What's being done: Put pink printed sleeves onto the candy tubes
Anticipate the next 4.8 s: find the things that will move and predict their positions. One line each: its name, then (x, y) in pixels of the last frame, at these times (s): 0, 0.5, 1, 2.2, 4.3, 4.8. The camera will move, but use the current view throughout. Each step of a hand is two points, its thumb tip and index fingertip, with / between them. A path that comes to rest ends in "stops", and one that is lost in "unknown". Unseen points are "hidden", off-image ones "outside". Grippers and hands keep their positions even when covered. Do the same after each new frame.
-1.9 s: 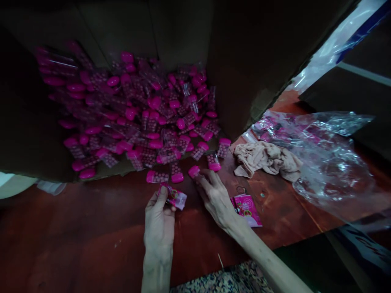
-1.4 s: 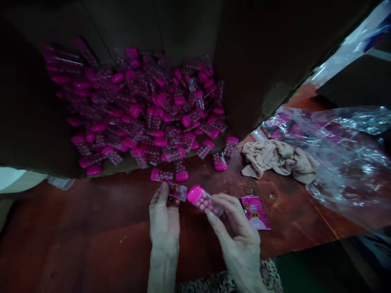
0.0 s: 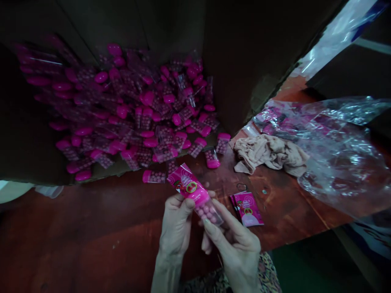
pink printed sleeve: (187, 186) (183, 187) (183, 190) (180, 193) (183, 201) (163, 215)
clear candy tube with pink cap: (207, 209) (204, 208) (203, 212) (198, 211) (190, 208) (173, 220)
left hand: (196, 195)/(203, 194) (189, 195)/(201, 195) (191, 198)/(202, 197) (189, 197)/(199, 193) (187, 201)/(202, 199) (165, 221)/(175, 218)
right hand: (207, 221)/(211, 198) (208, 223)/(208, 199) (205, 228)/(213, 208) (195, 219)/(195, 200) (184, 221)/(185, 218) (192, 221)/(194, 217)

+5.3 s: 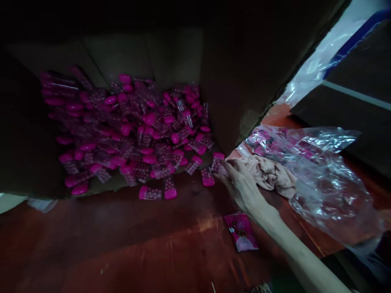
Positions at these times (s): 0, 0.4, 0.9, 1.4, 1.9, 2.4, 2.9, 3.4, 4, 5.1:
pink printed sleeve: (242, 232) (242, 232) (242, 232) (242, 232) (239, 229) (221, 231) (201, 242) (185, 238) (157, 231) (171, 225)
clear candy tube with pink cap: (207, 177) (204, 181) (184, 240) (193, 231) (191, 221) (191, 221) (191, 221) (191, 221) (189, 219) (198, 247)
clear candy tube with pink cap: (150, 193) (148, 194) (137, 215) (138, 220) stops
left hand: (117, 235)/(122, 221) (172, 168)/(160, 152) (161, 208)/(156, 188) (194, 221)/(187, 199) (194, 224)/(191, 211) (220, 230)/(218, 233) (198, 227)/(199, 230) (179, 226)/(177, 228) (155, 223)/(153, 223) (168, 218)/(167, 221)
right hand: (219, 170)/(217, 161) (191, 150)/(196, 140) (167, 194)/(166, 177) (239, 223)/(242, 214) (245, 223)/(239, 215) (222, 236)/(220, 233) (206, 240)/(210, 265) (196, 235)/(191, 250) (183, 226)/(179, 219) (197, 248)/(200, 232)

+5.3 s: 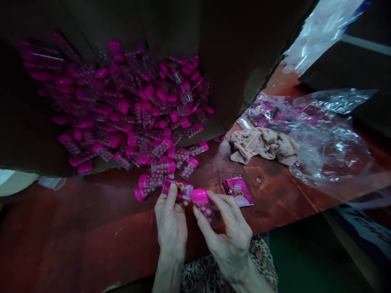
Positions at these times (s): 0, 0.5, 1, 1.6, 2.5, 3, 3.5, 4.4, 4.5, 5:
pink printed sleeve: (178, 189) (186, 185) (191, 181) (191, 181) (200, 195) hidden hidden hidden hidden hidden
pink printed sleeve: (239, 191) (239, 191) (239, 191) (239, 191) (239, 191) (239, 191) (239, 189) (236, 188) (232, 195) (198, 202)
left hand: (176, 183)/(175, 186) (193, 188)/(187, 183) (203, 188)/(202, 183) (199, 189)/(201, 184) (209, 205)/(217, 208) unknown
right hand: (203, 207)/(205, 192) (202, 203)/(204, 192) (205, 204)/(205, 192) (200, 209)/(203, 193) (195, 216)/(198, 232) (246, 146)/(247, 154) (234, 185)/(244, 179) (237, 191)/(239, 185) (226, 196)/(229, 189) (204, 197)/(201, 207)

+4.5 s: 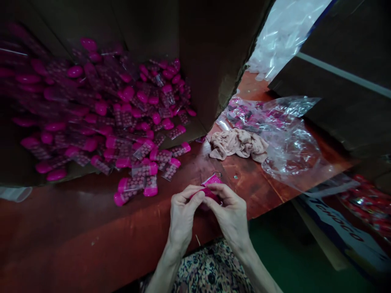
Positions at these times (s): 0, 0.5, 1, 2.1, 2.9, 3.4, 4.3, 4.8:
pink printed sleeve: (208, 192) (174, 202) (158, 198) (142, 190) (148, 182) (152, 179) (160, 177) (162, 175)
clear candy tube with pink cap: (171, 168) (171, 168) (171, 168) (179, 193) (176, 195) (177, 196) stops
left hand: (205, 192)/(207, 189) (174, 188)/(172, 192) (155, 189)/(156, 192) (135, 183)/(134, 184) (157, 180)/(157, 180) (164, 178)/(168, 177) (171, 183)/(180, 183) (177, 184)/(181, 180)
right hand: (204, 194)/(207, 187) (183, 196)/(181, 207) (172, 192)/(172, 203) (178, 203)/(184, 181) (181, 205)/(176, 185) (182, 206)/(179, 186) (183, 209)/(178, 192) (184, 206)/(179, 188)

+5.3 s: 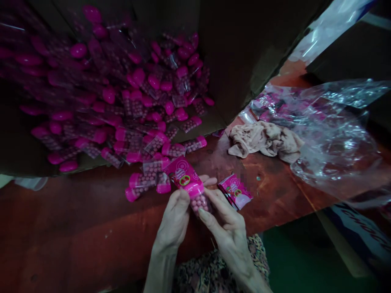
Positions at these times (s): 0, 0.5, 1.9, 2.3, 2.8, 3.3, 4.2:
pink printed sleeve: (183, 175) (183, 179) (194, 177) (190, 177) (186, 180) (191, 182) (185, 190)
clear candy tube with pink cap: (199, 199) (199, 201) (206, 202) (202, 201) (200, 199) (205, 202) (195, 204)
left hand: (189, 185)/(205, 178) (192, 189)/(197, 195) (202, 188)/(206, 193) (185, 184)/(193, 183) (186, 185)/(195, 183) (196, 193)/(198, 191) (192, 200)/(195, 202)
right hand: (201, 209)/(199, 190) (203, 210)/(197, 190) (206, 210)/(207, 193) (206, 210)/(205, 193) (201, 207)/(203, 192) (200, 208)/(205, 188) (191, 209)/(196, 202)

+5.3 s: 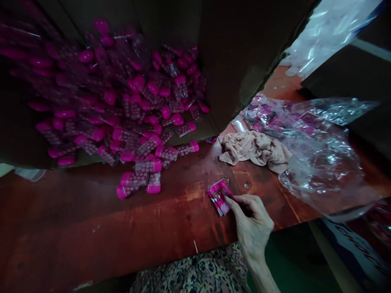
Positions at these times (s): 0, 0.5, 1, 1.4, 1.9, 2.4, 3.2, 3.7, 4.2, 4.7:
pink printed sleeve: (221, 195) (177, 209) (142, 238) (140, 243) (129, 234) (117, 224) (112, 224) (116, 217) (122, 215) (125, 209)
clear candy tube with pink cap: (154, 182) (154, 182) (154, 182) (154, 182) (154, 181) (148, 202) (150, 216) (156, 212) (157, 215) (163, 209)
right hand: (230, 197)/(232, 198) (188, 209)/(188, 215) (152, 237)/(152, 252) (152, 243)/(151, 238) (150, 200)/(146, 204) (163, 212)/(143, 200) (143, 232)/(142, 223) (150, 226)/(146, 219) (151, 228)/(147, 223) (155, 223)/(158, 214)

